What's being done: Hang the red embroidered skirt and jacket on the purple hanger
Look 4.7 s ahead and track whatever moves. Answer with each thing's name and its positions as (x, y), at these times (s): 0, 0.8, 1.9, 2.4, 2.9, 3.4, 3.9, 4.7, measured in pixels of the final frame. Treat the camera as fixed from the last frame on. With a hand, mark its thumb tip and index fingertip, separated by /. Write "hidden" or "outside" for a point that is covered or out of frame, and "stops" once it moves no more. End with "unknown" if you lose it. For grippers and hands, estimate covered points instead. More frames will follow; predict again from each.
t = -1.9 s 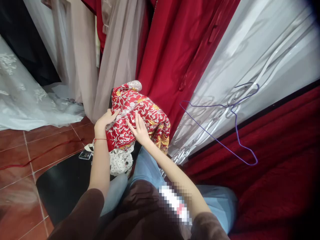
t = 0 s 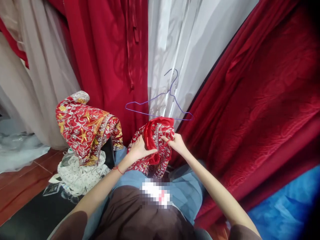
red embroidered skirt: (153, 145) (161, 149) (181, 163) (184, 159) (183, 157) (169, 147) (167, 144) (160, 144)
purple wire hanger: (165, 103) (165, 103) (165, 109) (165, 109) (163, 107) (158, 105) (159, 105) (161, 104)
left hand: (151, 148)/(146, 138) (159, 121)/(156, 119) (158, 125)/(155, 127) (160, 126)/(158, 129) (160, 125)/(159, 127) (160, 131)/(153, 119) (140, 147)/(142, 141) (130, 115)/(128, 119)
right hand: (162, 137)/(168, 141) (186, 137)/(185, 137) (201, 131)/(199, 132) (200, 116)/(199, 117) (188, 107)/(188, 107) (179, 113)/(181, 118) (179, 112)/(180, 118) (184, 111)/(184, 116)

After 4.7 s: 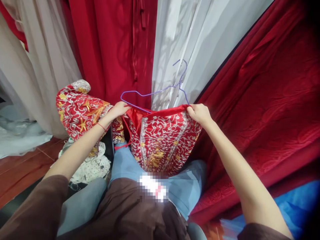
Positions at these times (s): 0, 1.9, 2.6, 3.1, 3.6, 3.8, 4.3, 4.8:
red embroidered skirt: (161, 140) (160, 137) (159, 136) (157, 135) (166, 134) (167, 133) stops
purple wire hanger: (165, 97) (170, 94) (172, 90) stops
left hand: (132, 109)/(129, 112) (141, 93)/(145, 97) (144, 105)/(147, 99) (147, 105)/(146, 98) (145, 99)/(143, 98) (140, 108)/(137, 102) (143, 140)/(143, 142) (146, 139)/(146, 142)
right hand: (189, 107)/(188, 112) (175, 115)/(173, 104) (155, 94)/(155, 95) (148, 84)/(149, 84) (143, 130)/(144, 134) (143, 130)/(143, 134) (142, 137)/(143, 141) (146, 115)/(146, 121)

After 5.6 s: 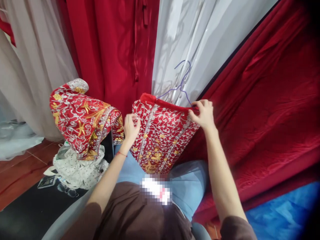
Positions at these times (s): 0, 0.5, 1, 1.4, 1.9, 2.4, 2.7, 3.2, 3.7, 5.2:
red embroidered skirt: (162, 135) (163, 135) (164, 135) (163, 137) (167, 137) (168, 133) (165, 132) (168, 132) (168, 131) (164, 138)
right hand: (187, 110)/(190, 106) (206, 112)/(202, 111) (205, 107)/(201, 109) (205, 108)/(202, 110) (187, 128)/(185, 126) (154, 132)/(153, 132) (161, 134)/(161, 135) (158, 140)/(155, 141) (152, 151)/(152, 153) (164, 123)/(159, 122)

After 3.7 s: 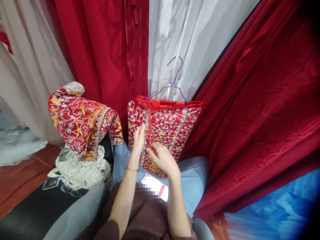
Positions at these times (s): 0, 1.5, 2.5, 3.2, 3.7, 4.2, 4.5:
red embroidered skirt: (164, 129) (159, 135) stops
left hand: (145, 123)/(149, 126) (149, 119)/(147, 123) (140, 113)/(139, 114) (146, 99)/(147, 99) (140, 102)/(143, 102) (151, 101)/(151, 102) (155, 110)/(152, 110)
right hand: (148, 148)/(148, 151) (159, 120)/(154, 120) (167, 126)/(166, 127) (153, 99)/(151, 102) (158, 102)/(156, 107) (156, 99)/(151, 102) (149, 107)/(147, 106)

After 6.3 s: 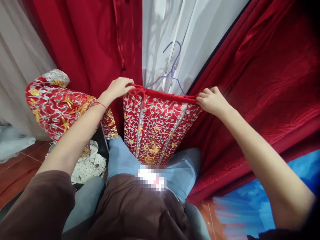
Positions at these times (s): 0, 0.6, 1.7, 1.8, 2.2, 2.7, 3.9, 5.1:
red and gold embroidered jacket: (62, 107) (62, 107) (0, 106) outside (89, 116) (59, 108) (126, 118) (109, 127)
left hand: (135, 89)/(135, 89) (138, 87)/(136, 83) (77, 115)/(75, 109) (81, 113)/(70, 96) (84, 136)/(66, 123) (97, 107)/(96, 100) (137, 88)/(133, 87) (161, 83)/(153, 89)
right hand: (196, 102)/(195, 103) (192, 101)/(193, 104) (84, 108)/(80, 101) (89, 96)/(91, 94) (113, 74)/(118, 83) (120, 104)/(121, 106) (152, 89)/(148, 88) (162, 90)/(164, 97)

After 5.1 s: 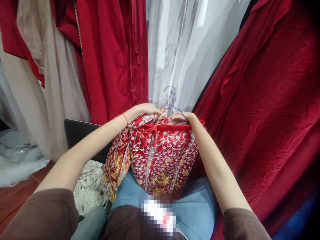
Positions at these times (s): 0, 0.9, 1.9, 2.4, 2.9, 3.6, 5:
red and gold embroidered jacket: (122, 150) (123, 147) (128, 138) (124, 136) (117, 137) (134, 145) hidden
left hand: (163, 114)/(157, 118) (148, 116)/(141, 114) (135, 117)/(133, 118) (126, 106)/(128, 109) (126, 117)/(120, 113) (179, 120)/(178, 113) (178, 114)/(173, 118)
right hand: (165, 118)/(167, 124) (170, 115)/(171, 119) (170, 123)/(170, 123) (174, 123)/(173, 123) (172, 120)/(174, 122) (178, 127)/(177, 127) unknown

